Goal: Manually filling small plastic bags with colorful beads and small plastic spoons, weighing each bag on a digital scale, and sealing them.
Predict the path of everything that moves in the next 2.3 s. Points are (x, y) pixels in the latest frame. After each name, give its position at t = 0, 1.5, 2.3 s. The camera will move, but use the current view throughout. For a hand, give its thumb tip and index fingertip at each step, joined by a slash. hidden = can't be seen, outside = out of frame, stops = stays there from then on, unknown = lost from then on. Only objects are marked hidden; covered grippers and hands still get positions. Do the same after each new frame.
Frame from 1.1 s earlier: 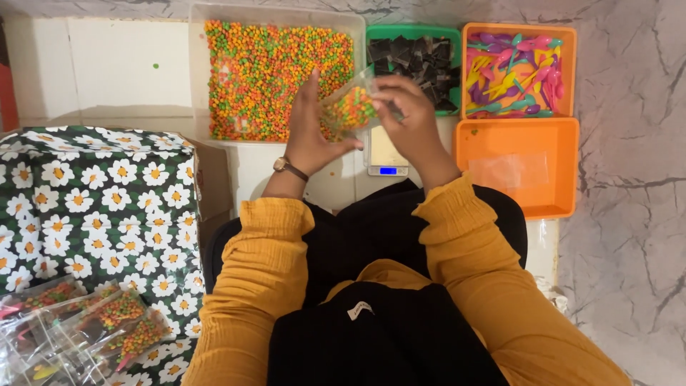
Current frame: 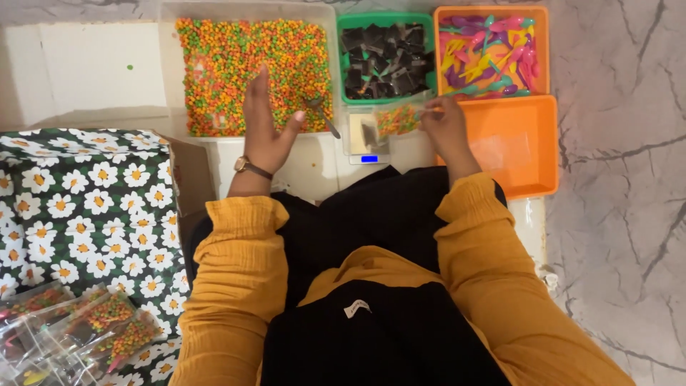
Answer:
small clear plastic bag of colorful beads: (399, 119) (373, 136) (344, 159)
left hand: (301, 112)/(266, 68) (294, 166)/(272, 137) (367, 176)/(335, 123)
right hand: (423, 115)/(427, 106) (397, 133)/(399, 130) (386, 122)/(386, 110)

